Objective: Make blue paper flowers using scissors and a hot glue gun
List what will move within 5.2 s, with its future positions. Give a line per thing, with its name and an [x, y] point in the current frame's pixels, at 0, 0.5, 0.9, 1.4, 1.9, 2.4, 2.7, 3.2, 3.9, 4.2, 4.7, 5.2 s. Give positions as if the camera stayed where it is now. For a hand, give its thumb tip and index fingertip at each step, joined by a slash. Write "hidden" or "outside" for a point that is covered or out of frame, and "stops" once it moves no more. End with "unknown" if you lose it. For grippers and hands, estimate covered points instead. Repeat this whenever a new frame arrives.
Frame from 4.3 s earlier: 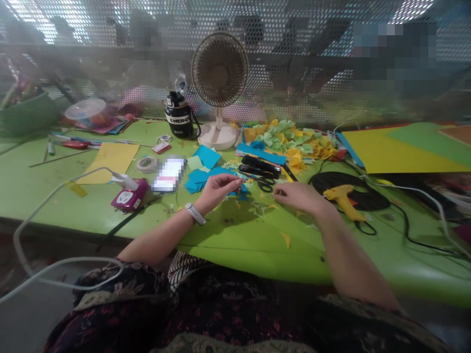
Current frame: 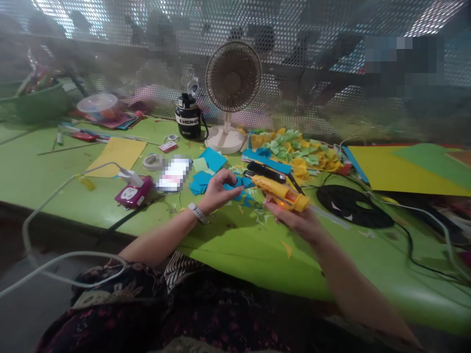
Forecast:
yellow hot glue gun: [282, 194] [280, 198] [281, 198] [280, 198] [280, 197] [280, 198] [277, 198] [281, 203] [353, 210] [344, 208] [350, 216] [350, 216]
small light green paper star: [261, 216] [261, 216] [261, 216] [261, 216] [261, 216] [261, 216] [261, 216] [261, 216] [261, 216] [261, 216] [261, 216] [255, 193]
left hand: [245, 187]/[234, 185] [248, 190]/[234, 187] [248, 190]/[234, 187] [248, 191]/[235, 189] [247, 191]/[235, 189] [248, 192]/[235, 189] [247, 191]/[236, 190] [243, 184]/[234, 183] [242, 183]/[233, 181] [243, 183]/[233, 180] [243, 182]/[233, 178] [246, 192]/[248, 190]
right hand: [264, 205]/[267, 201] [261, 208]/[265, 204] [261, 206]/[262, 199] [261, 206]/[260, 196] [262, 206]/[260, 197] [262, 206]/[260, 196] [260, 206]/[260, 199] [269, 210]/[280, 209] [341, 216]/[355, 218] [329, 207]/[331, 205] [262, 209]/[262, 208] [260, 200]/[259, 202]

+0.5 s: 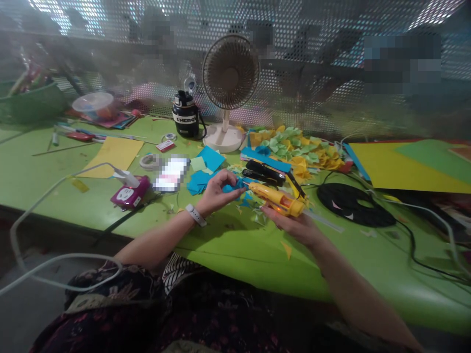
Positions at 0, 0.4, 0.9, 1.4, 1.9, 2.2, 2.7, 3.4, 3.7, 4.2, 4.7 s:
yellow hot glue gun: [279, 199] [280, 199] [279, 198] [279, 198] [279, 198] [276, 198] [280, 204] [355, 210] [346, 208] [352, 216] [352, 216]
small light green paper star: [258, 219] [258, 219] [258, 219] [258, 219] [258, 219] [258, 219] [258, 219] [258, 219] [258, 219] [258, 219] [254, 193]
left hand: [247, 190]/[233, 187] [247, 190]/[232, 186] [247, 191]/[234, 189] [246, 191]/[234, 189] [246, 192]/[234, 189] [246, 191]/[235, 190] [242, 184]/[233, 183] [241, 183]/[232, 181] [242, 182]/[232, 179] [242, 182]/[232, 178] [245, 192]/[247, 190]
right hand: [260, 209]/[264, 204] [260, 207]/[261, 199] [260, 206]/[259, 195] [261, 206]/[259, 197] [261, 206]/[259, 196] [259, 206]/[259, 198] [268, 210]/[280, 209] [343, 216]/[357, 218] [330, 206]/[332, 204] [262, 208]/[262, 207] [260, 200]/[258, 202]

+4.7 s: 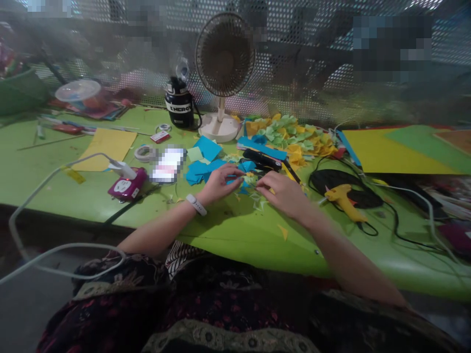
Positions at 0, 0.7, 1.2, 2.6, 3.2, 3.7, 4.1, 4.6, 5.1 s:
blue paper flower: [247, 168] [250, 170] [251, 172] [255, 174] [255, 174] [255, 174] [255, 174] [256, 175] [259, 177]
left hand: [243, 180]/[244, 178] [246, 185]/[247, 181] [245, 185]/[247, 183] [245, 191]/[253, 188] stops
right hand: [257, 186]/[256, 189] [254, 185]/[253, 187] [254, 183]/[254, 182] [260, 179]/[261, 183] [260, 179]/[261, 185] [260, 181]/[261, 185] [260, 182]/[261, 186] [258, 182]/[262, 184] [262, 181]/[261, 171]

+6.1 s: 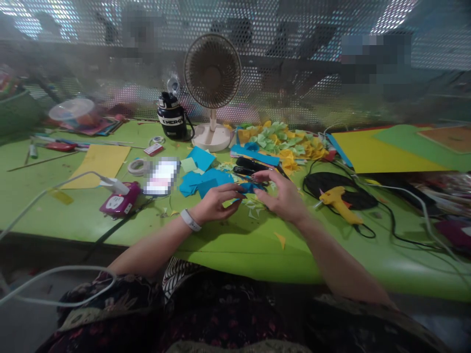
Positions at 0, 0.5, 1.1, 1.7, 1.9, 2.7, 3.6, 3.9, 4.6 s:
blue paper flower: [252, 187] [249, 182] [242, 186] [240, 187] [239, 187] [240, 186] [240, 183] [236, 185] [235, 187]
left hand: [239, 203]/[246, 202] [239, 195]/[240, 191] [236, 192]/[240, 182] [236, 191]/[242, 185] [236, 192]/[241, 183] [236, 192]/[239, 181] stops
right hand: [255, 190]/[252, 178] [264, 178]/[260, 181] [248, 191]/[245, 182] [248, 189]/[245, 188] [248, 188]/[245, 188] [246, 189]/[245, 185] [251, 185]/[250, 186] [247, 189]/[245, 190] [247, 189]/[240, 187]

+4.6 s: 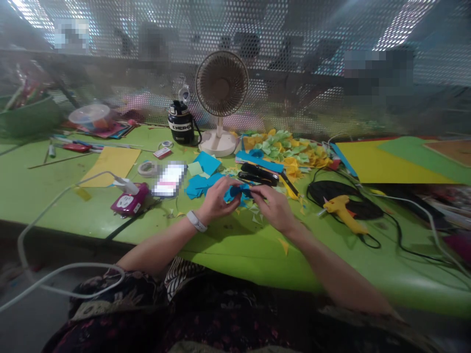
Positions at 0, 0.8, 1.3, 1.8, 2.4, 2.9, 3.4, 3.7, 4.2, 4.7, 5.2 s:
blue paper flower: [241, 191] [250, 183] [249, 183] [248, 187] [248, 187] [252, 178] [248, 181] [246, 182] [254, 177] stops
left hand: [239, 195]/[242, 186] [234, 185]/[236, 177] [246, 196]/[238, 187] [240, 192]/[245, 188] [239, 193]/[243, 191] [237, 187]/[239, 182] [233, 182]/[237, 179] [231, 182]/[235, 180] [236, 191]/[241, 186] [242, 199]/[249, 196] [240, 196]/[246, 192]
right hand: [252, 194]/[245, 192] [260, 186]/[258, 186] [256, 186]/[259, 185] [253, 191]/[254, 189] [253, 192]/[254, 190] [263, 181]/[260, 180] [258, 184]/[254, 184] [259, 184]/[254, 184] [267, 182]/[263, 181] stops

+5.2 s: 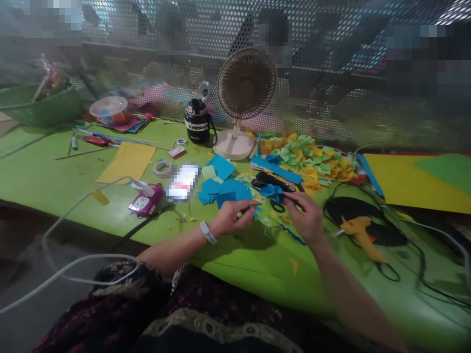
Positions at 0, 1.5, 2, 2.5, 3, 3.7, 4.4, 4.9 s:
blue paper flower: [272, 193] [293, 173] stops
left hand: [254, 210]/[261, 205] [238, 208]/[231, 212] [216, 177]/[223, 172] [208, 168]/[213, 164] [214, 173]/[219, 168] [219, 178]/[223, 173] [224, 183]/[227, 177] [232, 184]/[234, 201]
right hand: [285, 199]/[281, 195] [308, 168]/[312, 164] [240, 194]/[240, 186] [236, 205]/[238, 205] [238, 205]/[237, 195] [244, 202]/[239, 197] [242, 200]/[240, 200] [249, 195]/[246, 192]

